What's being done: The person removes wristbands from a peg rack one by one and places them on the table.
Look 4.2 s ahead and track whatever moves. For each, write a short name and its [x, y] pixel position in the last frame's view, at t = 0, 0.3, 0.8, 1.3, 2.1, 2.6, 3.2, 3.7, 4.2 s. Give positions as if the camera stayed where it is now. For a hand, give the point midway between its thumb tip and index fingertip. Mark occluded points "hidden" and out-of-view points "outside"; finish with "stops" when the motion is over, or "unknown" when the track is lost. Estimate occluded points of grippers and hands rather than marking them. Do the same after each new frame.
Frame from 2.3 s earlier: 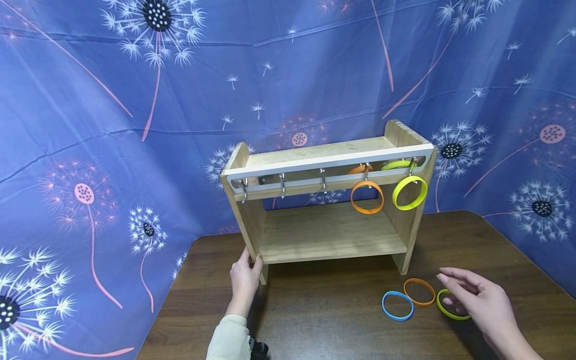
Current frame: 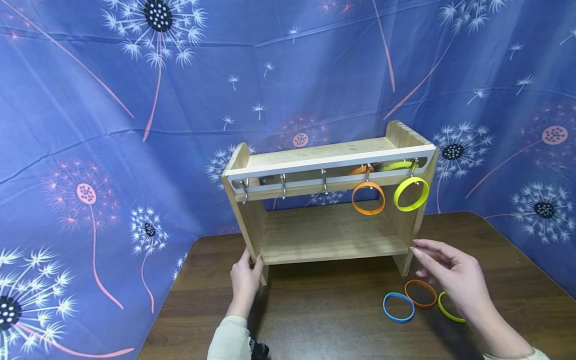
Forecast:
right hand: [425, 252] [418, 247] [409, 239] [404, 229] [396, 214] [390, 210] [389, 206] [391, 205] [394, 206]

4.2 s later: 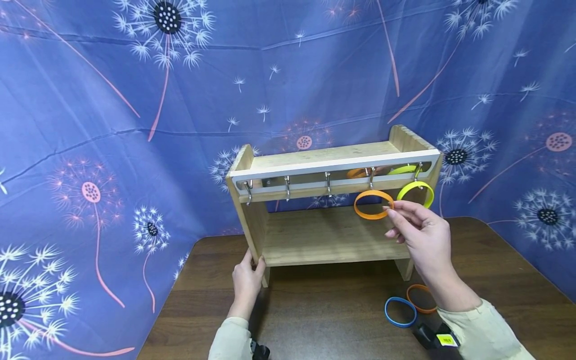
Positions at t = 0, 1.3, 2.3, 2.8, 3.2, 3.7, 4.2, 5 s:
orange wristband: [373, 205] [384, 221] [401, 244] [416, 254] [429, 262] [440, 274] [449, 289] [463, 318]
right hand: [397, 210] [409, 225] [426, 249] [441, 261] [455, 271] [467, 283] [477, 298] [491, 328]

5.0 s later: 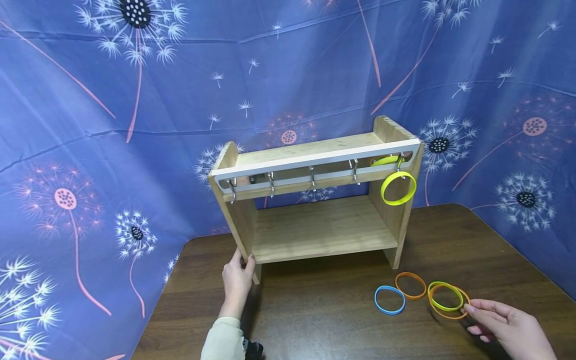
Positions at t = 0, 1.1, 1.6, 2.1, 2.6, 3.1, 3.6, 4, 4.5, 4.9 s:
orange wristband: [449, 302] [454, 320] stops
right hand: [475, 309] [476, 332] [478, 335] [481, 333] [480, 321] [475, 303] [461, 284] [456, 273] [452, 265] [446, 258]

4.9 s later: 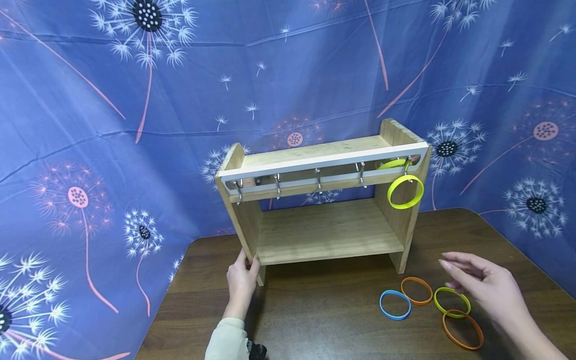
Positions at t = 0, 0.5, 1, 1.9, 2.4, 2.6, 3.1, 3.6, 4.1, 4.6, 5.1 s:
yellow wristband: [406, 192] [406, 192] [406, 192] [406, 192] [406, 192] [406, 192] [406, 192] [406, 192] [408, 194] [408, 200] [411, 208]
right hand: [453, 264] [445, 254] [441, 243] [430, 223] [427, 215] [426, 211] [425, 207] [426, 205] [430, 204] [433, 204] [436, 212]

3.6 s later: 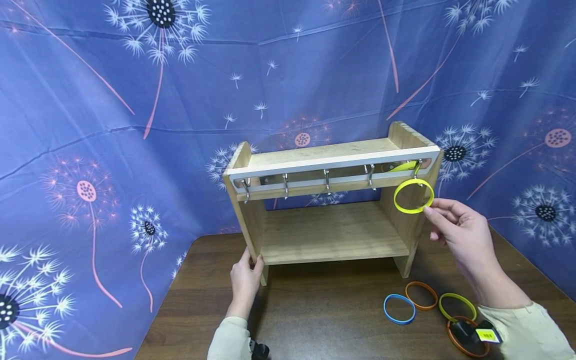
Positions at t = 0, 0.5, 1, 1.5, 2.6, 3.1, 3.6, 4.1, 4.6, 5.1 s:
yellow wristband: [414, 196] [416, 197] [417, 204] [419, 212] [425, 246] [425, 266] [426, 290] [427, 314] [428, 331] [431, 340]
right hand: [435, 209] [439, 208] [443, 209] [446, 217] [453, 255] [452, 274] [453, 297] [452, 320] [456, 338] [457, 347]

